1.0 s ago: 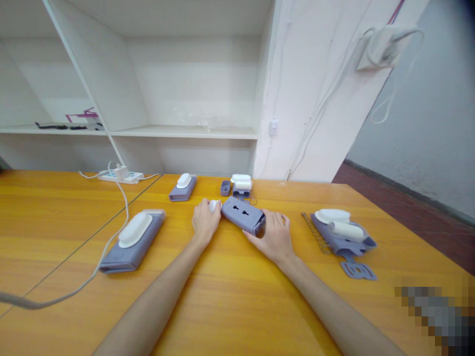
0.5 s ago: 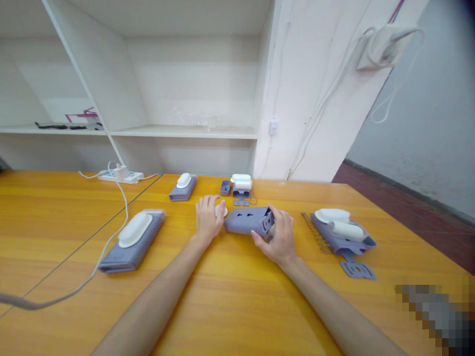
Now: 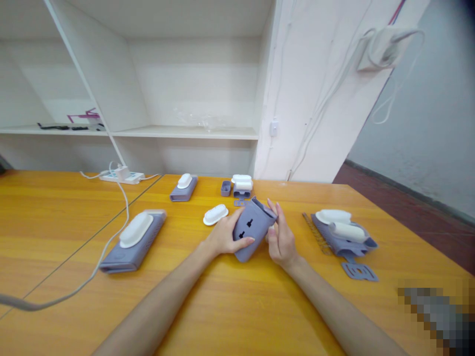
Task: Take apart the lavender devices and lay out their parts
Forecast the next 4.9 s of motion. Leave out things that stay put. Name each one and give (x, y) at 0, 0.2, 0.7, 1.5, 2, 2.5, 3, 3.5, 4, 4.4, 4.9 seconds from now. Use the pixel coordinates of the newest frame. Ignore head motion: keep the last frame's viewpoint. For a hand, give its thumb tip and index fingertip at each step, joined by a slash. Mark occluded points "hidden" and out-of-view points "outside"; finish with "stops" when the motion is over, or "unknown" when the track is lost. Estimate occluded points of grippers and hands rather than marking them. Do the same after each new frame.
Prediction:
lavender device body: (252, 228) (252, 225) (237, 209) (237, 209) (238, 210) stops
lavender end cap: (243, 251) (243, 248) (238, 233) (243, 231) (243, 232) stops
left hand: (253, 241)/(249, 209) (255, 229)/(253, 216) (239, 210)/(238, 205) (242, 212)/(238, 203) (242, 212)/(238, 204) (242, 211)/(240, 205) (240, 209)/(240, 206) (240, 210)/(227, 195) (233, 205)/(222, 196) stops
right hand: (270, 229)/(277, 206) (264, 227)/(279, 204) (244, 231)/(254, 212) (242, 229)/(246, 217) (241, 231)/(247, 219) (243, 231)/(247, 218) (241, 230)/(247, 218) (242, 232)/(248, 220) stops

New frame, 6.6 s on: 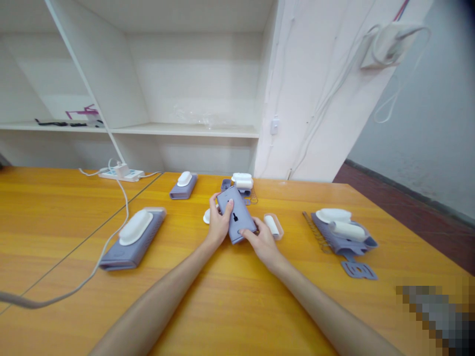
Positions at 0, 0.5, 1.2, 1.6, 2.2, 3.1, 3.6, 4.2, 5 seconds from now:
lavender device body: (236, 212) (235, 210) (217, 201) (212, 202) (219, 204) (224, 215) (226, 219) stops
lavender end cap: (243, 233) (242, 235) (269, 228) (271, 227) (274, 221) (251, 226) (252, 222) (250, 227) (254, 223)
lavender slotted plate: hidden hidden (232, 211) (232, 213) (260, 182) (256, 193) (253, 198) (233, 185) (243, 180)
wire coil spring: hidden hidden (250, 211) (250, 211) (268, 197) (246, 207) (251, 209) (242, 205) (240, 199)
left hand: (233, 202)/(223, 195) (232, 202)/(222, 195) (210, 195)/(202, 194) (205, 196)/(194, 195) (216, 195)/(204, 189) (227, 205)/(220, 197) (247, 223)/(252, 205) (251, 212)/(251, 214) (238, 200)/(237, 199)
right hand: (242, 229)/(242, 220) (242, 231)/(243, 220) (269, 228)/(275, 220) (271, 227)/(278, 220) (275, 222)/(283, 214) (249, 231)/(254, 232) (250, 229)/(254, 226) (247, 232)/(255, 215) (254, 229)/(257, 228)

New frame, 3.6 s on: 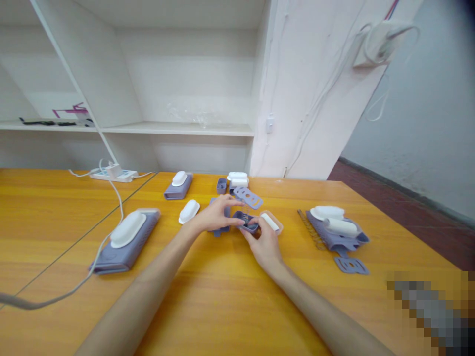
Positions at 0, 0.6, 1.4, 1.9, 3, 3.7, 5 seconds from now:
lavender device body: (218, 220) (218, 220) (218, 220) (218, 220) (218, 220) (218, 220) (237, 197)
lavender slotted plate: (248, 197) (227, 185) (238, 179) (260, 194) (267, 206) (260, 248) (260, 248)
wire coil spring: (246, 208) (236, 204) (234, 198) (242, 201) (244, 203) (239, 201) (227, 240)
left hand: (242, 222)/(246, 204) (246, 210)/(246, 212) (233, 199)/(232, 198) (233, 204)/(230, 198) (233, 201)/(230, 207) (232, 198)/(231, 199) (248, 202)/(225, 183)
right hand: (245, 228)/(249, 225) (242, 231)/(250, 214) (249, 228)/(253, 226) (253, 222)/(253, 215) (264, 211)/(266, 202) (256, 217)/(261, 203) (240, 229)/(251, 201)

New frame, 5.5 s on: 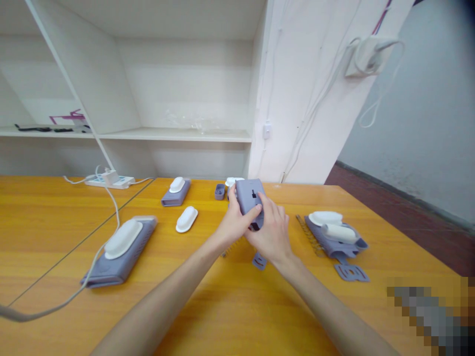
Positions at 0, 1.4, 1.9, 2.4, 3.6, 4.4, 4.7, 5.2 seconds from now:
lavender device body: (251, 201) (294, 192) (298, 196) stops
white oval lid: (187, 220) (187, 220) (187, 220) (187, 220) hidden (298, 187) stops
wire coil spring: (226, 251) (226, 251) (228, 224) (227, 223) (223, 216) stops
clear tray with white roller: (269, 229) (269, 229) (266, 225) (271, 217) hidden (273, 223) stops
left hand: (262, 206)/(240, 184) (238, 247)/(233, 246) (226, 234)/(225, 231) (226, 235)/(224, 236) (248, 216)/(255, 202) (245, 246)/(252, 233) stops
right hand: (247, 223)/(259, 195) (291, 195)/(296, 190) (268, 224)/(266, 211) (274, 216)/(269, 201) (241, 219)/(235, 195) (291, 192)/(307, 181) (291, 191)/(302, 186) (299, 193)/(298, 185)

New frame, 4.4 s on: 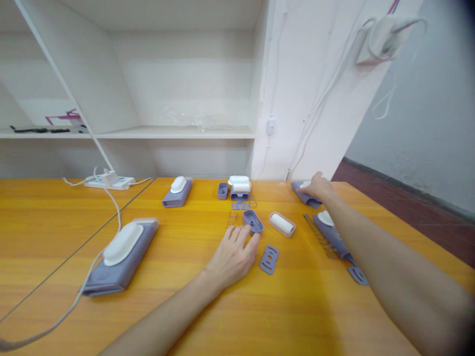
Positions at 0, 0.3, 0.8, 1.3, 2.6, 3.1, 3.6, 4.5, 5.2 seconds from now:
wire coil spring: (232, 220) (232, 220) (232, 220) (232, 220) (232, 220) (232, 220) (234, 222) (269, 185) (284, 194)
clear tray with white roller: (282, 223) (282, 223) (282, 223) (282, 223) (309, 188) (314, 189) stops
left hand: (252, 249)/(259, 235) (253, 249)/(259, 233) (253, 249)/(258, 233) (253, 250)/(258, 233) (252, 249)/(257, 233) (244, 240)/(242, 223) (231, 230)/(232, 215) (245, 241)/(248, 223) (247, 243)/(251, 225)
right hand: (298, 190)/(315, 178) (298, 189)/(309, 183) (306, 191)/(304, 183) (293, 179)/(293, 174) (314, 189)/(308, 185) (271, 198)/(271, 194) (240, 220)/(236, 208) (273, 195)/(271, 188) (292, 202)/(291, 202)

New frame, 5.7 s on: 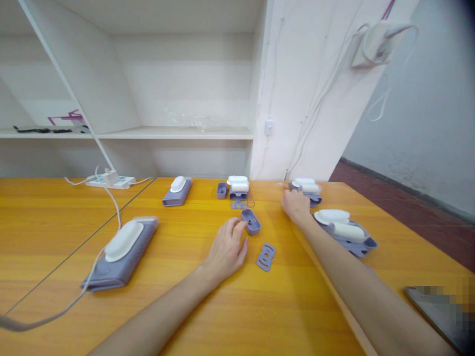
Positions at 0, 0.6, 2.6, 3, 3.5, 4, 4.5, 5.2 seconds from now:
lavender end cap: (250, 222) (243, 218) hidden (323, 196) (323, 194) (323, 194) hidden hidden
lavender slotted plate: (266, 257) (266, 257) (266, 257) (266, 257) (266, 257) (263, 255) (302, 201) (303, 194)
wire coil spring: (286, 186) (290, 195) stops
left hand: (245, 241)/(248, 224) (245, 241)/(246, 241) stops
right hand: (286, 196)/(288, 197) (242, 218)/(245, 214) unknown

